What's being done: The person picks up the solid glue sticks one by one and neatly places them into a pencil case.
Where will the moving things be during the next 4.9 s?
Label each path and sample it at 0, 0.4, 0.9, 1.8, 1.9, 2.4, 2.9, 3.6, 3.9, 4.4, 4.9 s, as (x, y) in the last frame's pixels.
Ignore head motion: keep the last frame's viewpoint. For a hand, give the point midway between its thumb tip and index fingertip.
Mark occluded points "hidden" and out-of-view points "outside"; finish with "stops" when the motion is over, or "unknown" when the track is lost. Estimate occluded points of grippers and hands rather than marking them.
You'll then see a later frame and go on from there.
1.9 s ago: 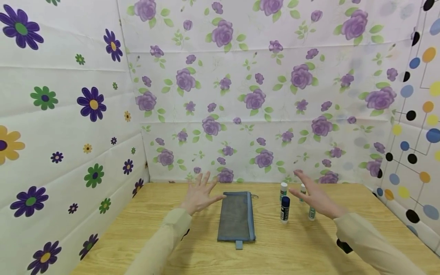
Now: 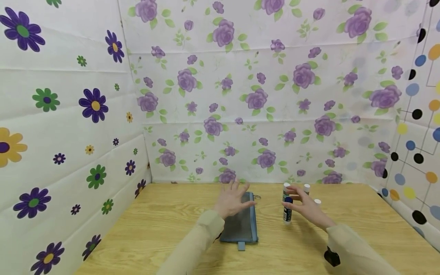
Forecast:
left hand: (249, 190) (252, 194) (254, 197) (252, 207) (252, 208) (251, 208) (248, 206) (243, 209) (245, 209) (244, 207) (242, 206)
right hand: (281, 192) (281, 197) (282, 201) (282, 204) (282, 204) (282, 204) (282, 205) (283, 205) (282, 205) (279, 203) (276, 202)

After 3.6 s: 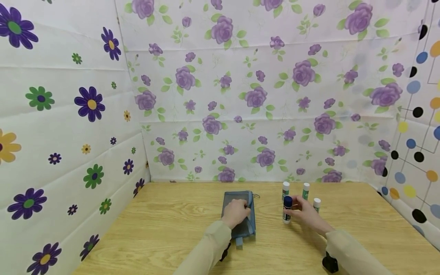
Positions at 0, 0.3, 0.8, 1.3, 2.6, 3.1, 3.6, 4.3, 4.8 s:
dark blue glue stick: (287, 209) (288, 209) (284, 206) (281, 205) (273, 203) (271, 203) (268, 203) (261, 205) (256, 207)
right hand: (282, 204) (281, 204) (278, 202) (275, 201) (268, 197) (266, 196) (264, 196) (257, 197) (253, 199)

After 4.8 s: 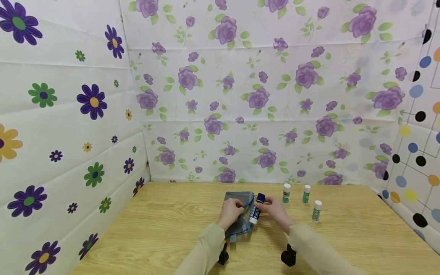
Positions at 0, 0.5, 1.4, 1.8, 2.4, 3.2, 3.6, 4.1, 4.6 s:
dark blue glue stick: (257, 209) (253, 211) (252, 212) (251, 213) (250, 212) (249, 212) (246, 211) stops
right hand: (254, 200) (249, 203) (248, 206) (248, 206) (245, 207) (245, 207) (244, 208) (246, 205) (251, 202)

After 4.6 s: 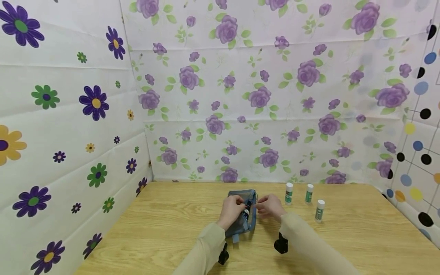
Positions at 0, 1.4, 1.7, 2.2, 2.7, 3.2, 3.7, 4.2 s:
right hand: (253, 202) (269, 191) (273, 188) (282, 182) (286, 179) (285, 181) (286, 182) (286, 184)

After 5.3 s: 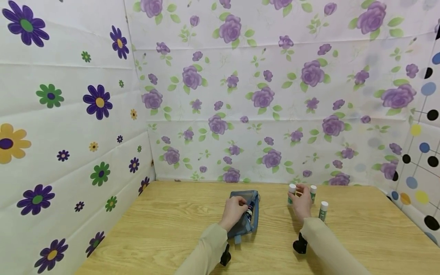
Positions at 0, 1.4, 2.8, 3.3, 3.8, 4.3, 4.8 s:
green glue stick with white cap: (291, 194) (286, 194) (277, 196) (275, 197) (271, 198) (268, 201) (265, 204)
right hand: (289, 188) (283, 188) (273, 190) (272, 190) (269, 191) (265, 193) (262, 195)

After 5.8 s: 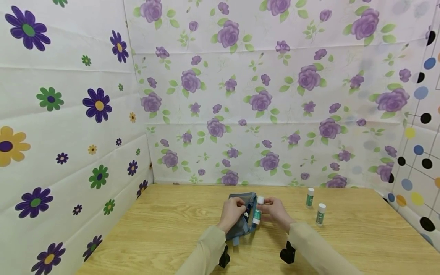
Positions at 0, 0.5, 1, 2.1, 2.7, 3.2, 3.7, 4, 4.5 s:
green glue stick with white cap: (258, 211) (256, 212) (254, 213) (253, 215) (250, 215) stops
right hand: (255, 202) (253, 205) (251, 206) (249, 208) (248, 210) (248, 209) (253, 202) (255, 199) (260, 193)

